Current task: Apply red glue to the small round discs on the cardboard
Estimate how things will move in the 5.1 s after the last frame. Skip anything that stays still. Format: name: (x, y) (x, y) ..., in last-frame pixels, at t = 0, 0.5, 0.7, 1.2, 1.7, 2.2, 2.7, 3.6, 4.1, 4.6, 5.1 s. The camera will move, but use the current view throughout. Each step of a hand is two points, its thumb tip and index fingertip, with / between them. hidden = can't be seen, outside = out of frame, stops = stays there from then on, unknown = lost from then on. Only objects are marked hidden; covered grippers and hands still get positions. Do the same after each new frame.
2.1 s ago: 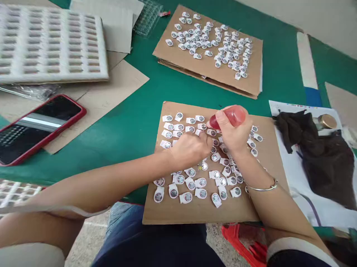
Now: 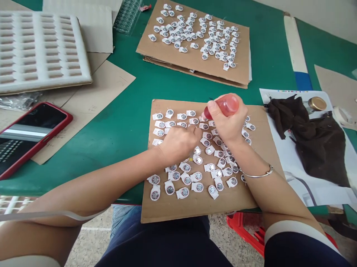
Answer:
red glue squeeze bottle: (222, 106) (238, 112) (229, 119) (225, 121) (223, 120) stops
thin metal pick tool: (190, 151) (185, 138) (184, 139) (184, 140) (185, 141) (185, 137) (183, 134) (182, 131) (180, 127) stops
left hand: (187, 139)/(191, 138) (188, 132)/(190, 132) (188, 132)/(191, 131) (188, 133)/(191, 132) (187, 133)/(190, 131) (188, 131)/(191, 131) (187, 130)/(190, 130) (188, 129)/(190, 129) stops
right hand: (209, 102)/(216, 106) (227, 106)/(230, 103) (217, 118)/(222, 113) (212, 118)/(218, 114) (211, 118)/(217, 114) (210, 120)/(216, 115) stops

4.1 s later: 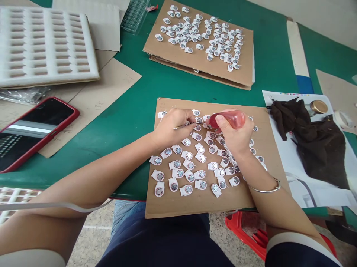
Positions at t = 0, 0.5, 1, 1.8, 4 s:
red glue squeeze bottle: (227, 119) (226, 119) (226, 120) (283, 107) hidden
thin metal pick tool: (185, 125) (184, 125) (184, 125) (172, 110) (123, 97)
left hand: (192, 125)/(194, 125) (192, 125)/(194, 125) (192, 124)/(194, 125) (192, 110)/(189, 111) (146, 95)/(146, 96)
right hand: (217, 118)/(220, 114) (217, 117)/(220, 114) (217, 117)/(219, 114) (314, 96)/(277, 100) unknown

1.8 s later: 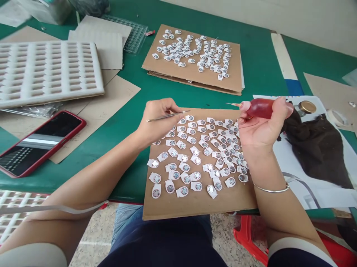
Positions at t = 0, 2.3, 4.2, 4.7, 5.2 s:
thin metal pick tool: (166, 116) (124, 108) (168, 136) (157, 119) (128, 82)
left hand: (183, 116)/(181, 117) (144, 105)/(144, 106) (161, 139)/(166, 135) (161, 127)/(158, 121) (137, 92)/(145, 96)

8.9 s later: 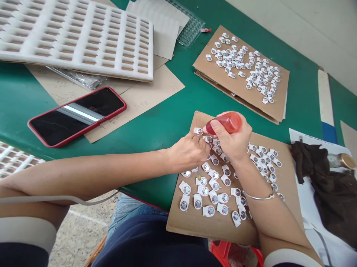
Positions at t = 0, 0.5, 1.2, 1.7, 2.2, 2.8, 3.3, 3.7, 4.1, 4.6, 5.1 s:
red glue squeeze bottle: (224, 123) (225, 123) (225, 123) (225, 121) (228, 120) (232, 122) (229, 125) (227, 124) (228, 125) stops
thin metal pick tool: (200, 168) (199, 169) (200, 169) (200, 168) (194, 156) (186, 127) (182, 116) stops
left hand: (204, 145)/(201, 149) (204, 145)/(200, 150) (203, 145)/(200, 150) (204, 144)/(200, 150) (197, 144)/(199, 144) (199, 131)/(197, 134) (198, 129)/(195, 129) stops
right hand: (211, 122)/(219, 120) (212, 122)/(219, 119) (212, 122)/(219, 117) (214, 119)/(220, 117) (216, 119)/(222, 118) (220, 119)/(227, 118) (217, 121)/(223, 121) (215, 122)/(221, 120) (217, 121)/(222, 121) (219, 120)/(224, 122) (220, 119)/(225, 121)

